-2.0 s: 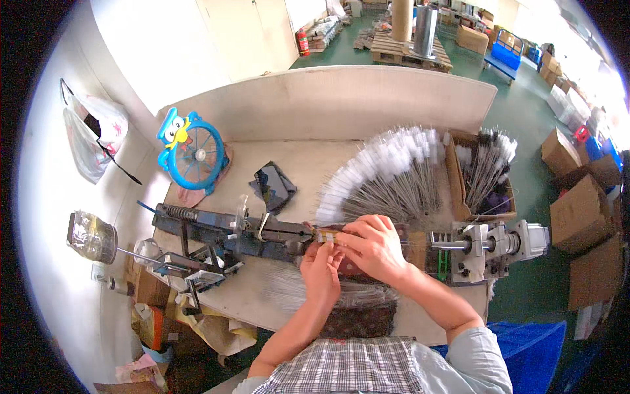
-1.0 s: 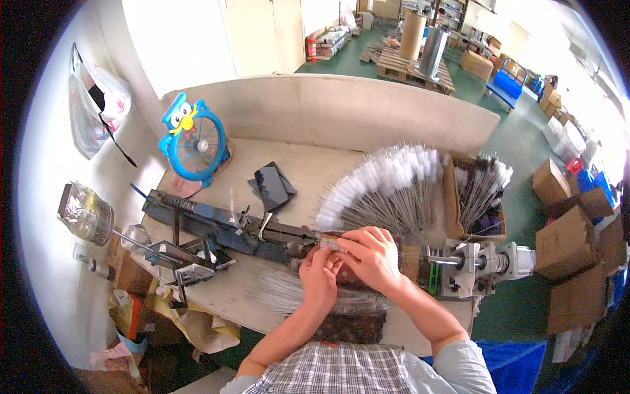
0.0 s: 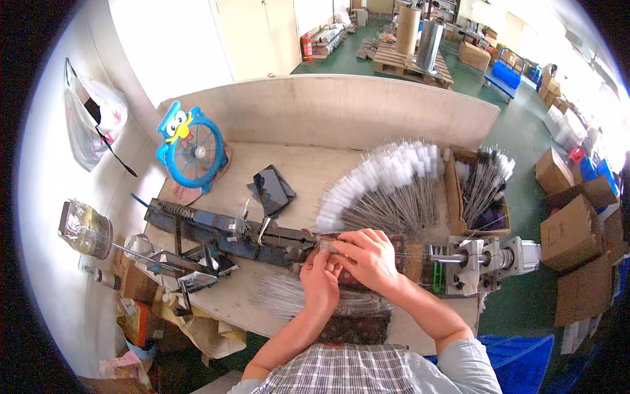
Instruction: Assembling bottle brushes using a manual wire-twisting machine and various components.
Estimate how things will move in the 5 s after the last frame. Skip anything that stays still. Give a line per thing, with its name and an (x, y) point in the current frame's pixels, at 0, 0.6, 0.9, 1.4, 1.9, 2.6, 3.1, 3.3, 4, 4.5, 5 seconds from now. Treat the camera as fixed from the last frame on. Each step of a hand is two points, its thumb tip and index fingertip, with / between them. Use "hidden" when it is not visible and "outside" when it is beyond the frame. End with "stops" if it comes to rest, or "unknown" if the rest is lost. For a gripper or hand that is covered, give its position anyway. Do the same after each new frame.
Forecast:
yellow brass bristle clip: (328, 246) (329, 250) (332, 256) (334, 258) (334, 258) (334, 258) (334, 258) (334, 258) (334, 258) (334, 258) (323, 265)
white clamp lever handle: hidden hidden (331, 271) (331, 271) (331, 271) (331, 271) (331, 271) (331, 271) (258, 261) (320, 273) (308, 272)
wire-stem brush with white bristles: hidden hidden hidden hidden (352, 288) (377, 276) (397, 211) (393, 228) (371, 252) (380, 251) (367, 250)
dark metal bristle dispenser lever: (186, 301) (186, 301) (186, 301) (172, 299) (184, 300) stops
left hand: (326, 250)/(326, 250) (296, 251)/(325, 246) (318, 261)/(327, 253) (167, 298)/(176, 297) (249, 292)/(256, 287) (283, 282)/(306, 291) (408, 259)/(408, 251) (391, 245)/(395, 239) (261, 264)/(279, 269) (319, 266)/(315, 274) (311, 279)/(303, 275)
right hand: (340, 257)/(339, 245) (357, 262)/(355, 254) (361, 272)/(361, 262) (367, 299)/(370, 295) (385, 292)/(388, 290) (393, 302)/(390, 291) (446, 244)/(442, 237) (423, 244)/(422, 240) (319, 246)/(320, 245) (329, 246)/(328, 241) (335, 272)/(327, 263)

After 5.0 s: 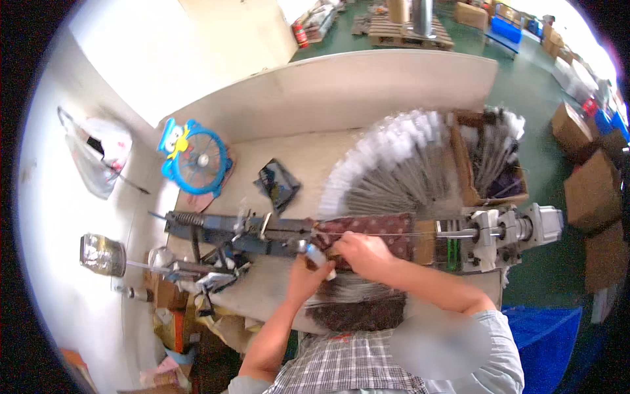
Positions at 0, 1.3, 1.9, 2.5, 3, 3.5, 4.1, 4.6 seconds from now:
yellow brass bristle clip: (335, 250) (380, 231) (354, 227) (337, 232) (331, 232) (332, 232) stops
left hand: (327, 265)/(318, 261) (365, 236)/(369, 235) (334, 237)/(340, 237) (311, 233)/(338, 232) (330, 238)/(331, 234) (332, 238)/(333, 236) stops
right hand: (349, 256)/(339, 248) (390, 233)/(386, 222) (371, 227)/(364, 218) (346, 232)/(345, 224) (339, 243)/(335, 232) (344, 246)/(336, 230) (348, 242)/(341, 228) (351, 239)/(345, 228)

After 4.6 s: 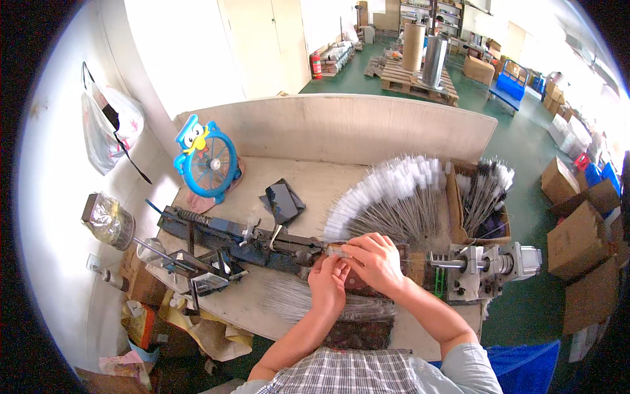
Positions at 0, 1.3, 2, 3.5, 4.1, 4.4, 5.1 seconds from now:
yellow brass bristle clip: (338, 251) (337, 256) (341, 263) stops
white clamp lever handle: (323, 277) (323, 277) (323, 277) (323, 277) (323, 277) (323, 277) (281, 263)
wire-stem brush with white bristles: (374, 256) (373, 260) (373, 259) (404, 215) (370, 242) (375, 237) hidden
wire-stem brush with white bristles: hidden hidden hidden (414, 265) (373, 279) (367, 287) (376, 257)
left hand: (334, 257)/(333, 254) (304, 257)/(333, 254) (183, 301)/(194, 303) (408, 273)/(407, 260) (363, 288)/(362, 274) (346, 295)/(346, 289) (278, 255)/(298, 267)
right hand: (350, 261)/(346, 250) (366, 269)/(368, 265) (388, 301)/(390, 300) (446, 253)/(441, 244) (411, 247)/(411, 245) (422, 262)/(419, 256) (331, 253)/(331, 250)

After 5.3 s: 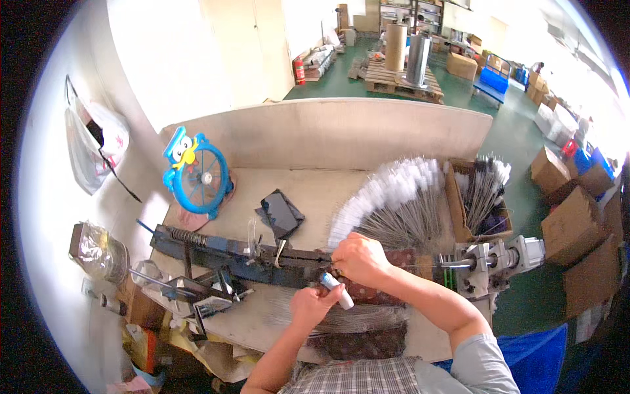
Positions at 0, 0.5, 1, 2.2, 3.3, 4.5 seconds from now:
yellow brass bristle clip: (345, 274) (342, 275) (361, 274) (386, 268) (366, 263) (341, 265)
left hand: (338, 285)/(330, 298) (339, 297)/(333, 290) (235, 296)/(245, 298) (233, 296)/(241, 299) (340, 269)/(345, 270) (344, 270)/(342, 269)
right hand: (338, 265)/(339, 262) (356, 286)/(348, 276) (366, 278)/(359, 270) (395, 268)/(394, 260) (383, 261)/(381, 250) (362, 272)/(357, 262)

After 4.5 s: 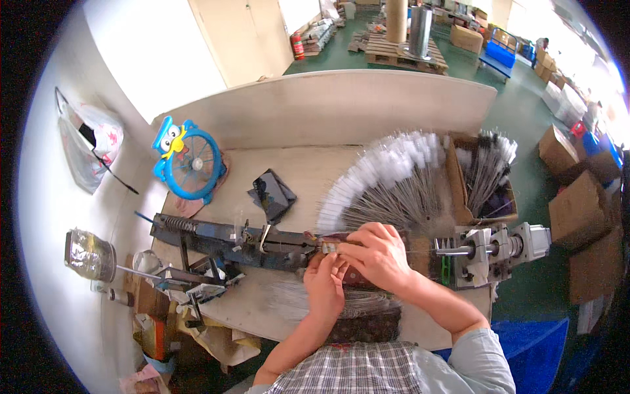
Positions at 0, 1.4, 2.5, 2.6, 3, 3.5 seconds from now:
yellow brass bristle clip: (331, 247) (334, 246) (335, 251) (336, 252) (338, 259) (338, 259)
dark metal bristle dispenser lever: (195, 310) (195, 310) (195, 310) (195, 310) (195, 310) (179, 303)
left hand: (332, 254)/(330, 253) (329, 250)/(329, 253) (300, 254)/(326, 245) (298, 255)/(328, 246) (318, 273)/(326, 262) (171, 309)/(182, 308)
right hand: (349, 257)/(344, 246) (346, 258)/(341, 244) (361, 260)/(360, 253) (363, 261)/(360, 254) (376, 287)/(375, 282) (386, 296)/(388, 291)

